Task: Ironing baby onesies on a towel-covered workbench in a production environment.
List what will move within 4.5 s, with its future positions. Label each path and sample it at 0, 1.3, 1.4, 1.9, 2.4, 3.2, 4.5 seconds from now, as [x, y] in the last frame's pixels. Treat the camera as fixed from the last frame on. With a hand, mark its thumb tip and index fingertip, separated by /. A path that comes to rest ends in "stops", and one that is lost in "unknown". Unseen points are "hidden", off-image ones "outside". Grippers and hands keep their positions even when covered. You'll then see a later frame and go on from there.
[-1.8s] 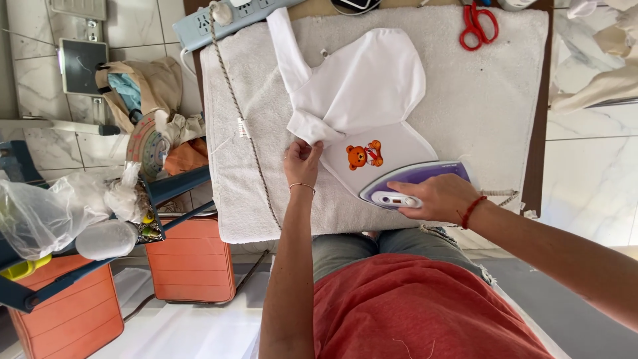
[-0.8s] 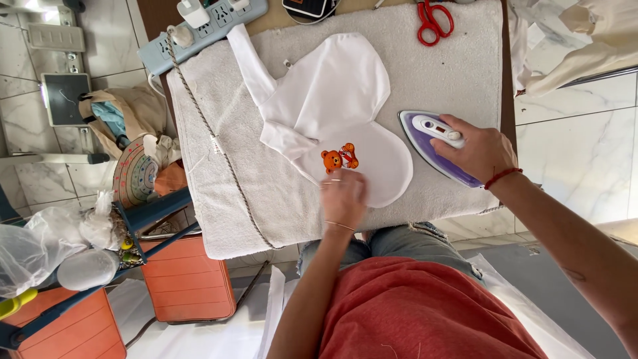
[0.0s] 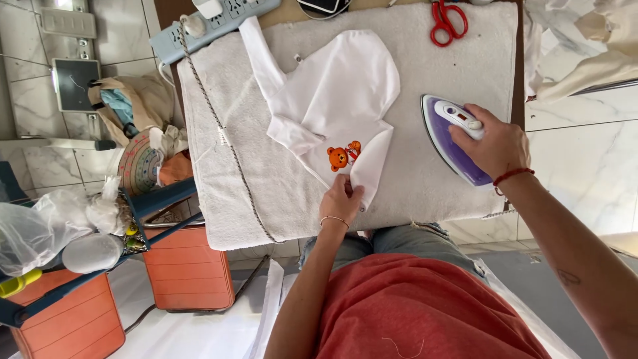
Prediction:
purple and white iron: [459, 138] [471, 141] [471, 141] [471, 141] [431, 151] [335, 156] [454, 128]
white baby onesie with bear print: [334, 112] [339, 149] [338, 157] [300, 190] [298, 192] [301, 195] [302, 198]
left hand: [360, 189]/[353, 184] [335, 183]/[319, 168] [305, 190]/[300, 184] [302, 143]/[310, 132] [353, 164]/[359, 155] [310, 142]/[300, 142] [309, 156]/[300, 156]
right hand: [454, 129]/[467, 108] [339, 185]/[357, 167] [355, 187]/[370, 173] [414, 157]/[406, 141] [427, 149]/[433, 118] [322, 156]/[338, 127] [446, 122]/[464, 91]

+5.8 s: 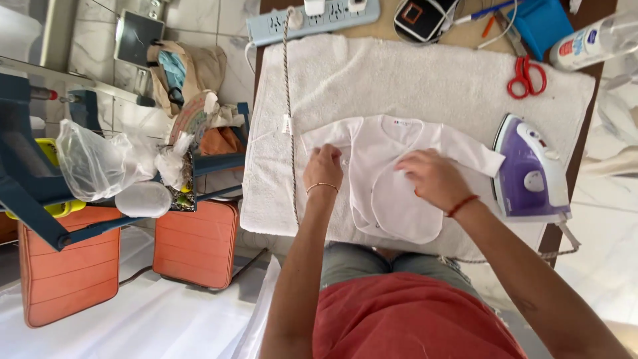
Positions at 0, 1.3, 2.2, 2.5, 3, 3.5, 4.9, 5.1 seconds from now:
left hand: [338, 159]/[339, 157] [324, 176]/[327, 165] [358, 169]/[353, 164] [355, 173]/[353, 163] [344, 168]/[348, 157] [319, 150]/[310, 140] [311, 141]/[298, 130] [307, 145]/[289, 130]
right hand: [408, 174]/[399, 164] [375, 187]/[371, 180] [363, 166]/[365, 166] [359, 166]/[362, 162] [354, 158]/[362, 158] [356, 164]/[359, 164] [345, 145]/[353, 143] [337, 144]/[338, 123]

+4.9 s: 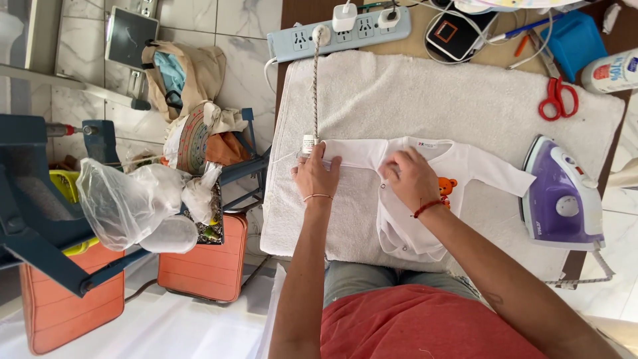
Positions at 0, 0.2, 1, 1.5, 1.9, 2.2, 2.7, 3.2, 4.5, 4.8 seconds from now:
purple and white iron: [561, 194] [561, 194] [550, 199] [343, 144] [343, 151] [348, 154] [339, 147] [329, 132] [425, 132] [562, 224]
left hand: [338, 161]/[324, 149] [334, 166]/[316, 151] [345, 176]/[318, 151] [316, 194]/[288, 179] [307, 192]/[283, 178] [305, 191]/[283, 175] [309, 190]/[286, 175] [311, 192]/[287, 177] [313, 196]/[291, 180] [341, 188]/[330, 166]
right hand: [378, 169]/[387, 166] [367, 165]/[369, 145] [545, 197]/[570, 174] [326, 156]/[316, 135] [328, 161]/[318, 138] [326, 160]/[318, 137] [324, 154]/[318, 130] [313, 138]/[310, 112] [403, 151]/[403, 123] [556, 208]/[571, 192]

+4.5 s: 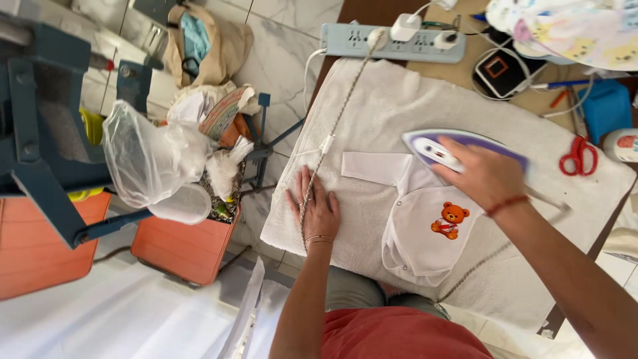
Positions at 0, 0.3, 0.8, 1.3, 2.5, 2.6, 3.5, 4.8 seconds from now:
purple and white iron: [461, 157] [556, 271] [552, 283] stops
white baby onesie with bear print: [429, 217] [429, 217] [427, 218] [460, 201] [434, 200] [434, 201] [423, 196] [422, 198]
left hand: [331, 194]/[313, 172] [361, 192]/[357, 168] [367, 166]/[356, 159] [372, 163]/[368, 160] [440, 267]/[452, 244] [431, 268]/[437, 236] [419, 244]/[411, 225] [426, 172]/[405, 154]
right hand: [438, 169]/[443, 142] [571, 259]/[584, 247] [577, 243]/[600, 232] [602, 215]/[608, 214] [511, 285]/[503, 281] [487, 288]/[477, 282] [457, 263]/[456, 261] [456, 175]/[479, 156]

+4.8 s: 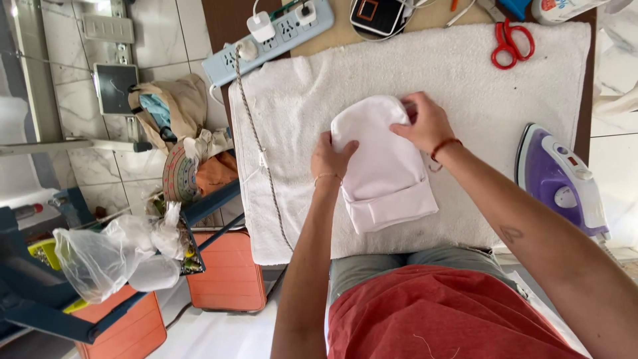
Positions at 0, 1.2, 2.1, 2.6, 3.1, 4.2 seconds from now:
white baby onesie with bear print: [382, 165] [383, 186] [378, 168] [380, 164] [385, 161] [511, 67]
left hand: [358, 145]/[335, 137] [338, 167]/[341, 166] [352, 192]/[355, 187] [342, 165]/[333, 155] [382, 172]/[369, 147] [342, 126]/[338, 119]
right hand: [390, 133]/[404, 103] [418, 149]/[404, 146] [421, 179]/[414, 176] [400, 146]/[415, 142] [385, 175]/[381, 147] [595, 74]/[603, 38]

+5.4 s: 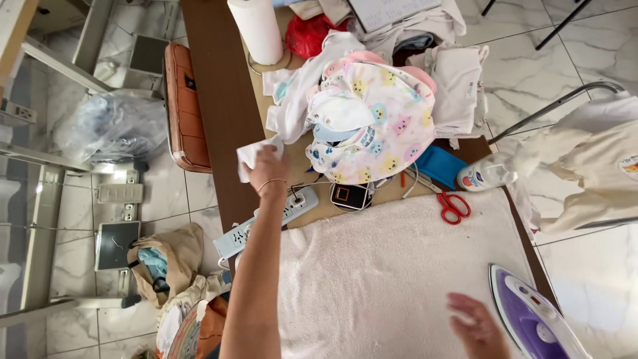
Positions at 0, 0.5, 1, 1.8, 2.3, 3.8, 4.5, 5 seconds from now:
purple and white iron: [530, 319] [538, 329] outside outside outside [407, 344] [503, 344] [502, 339]
small white baby hat: [257, 156] outside outside outside outside outside outside outside
left hand: [282, 155]/[273, 151] [428, 319]/[424, 305] outside outside outside outside outside/[367, 356] outside/[406, 348]
right hand: [454, 319]/[456, 296] [545, 321]/[554, 308] outside/[498, 333] outside/[391, 351] outside outside/[396, 327] [491, 344]/[492, 314] [491, 339]/[492, 309]

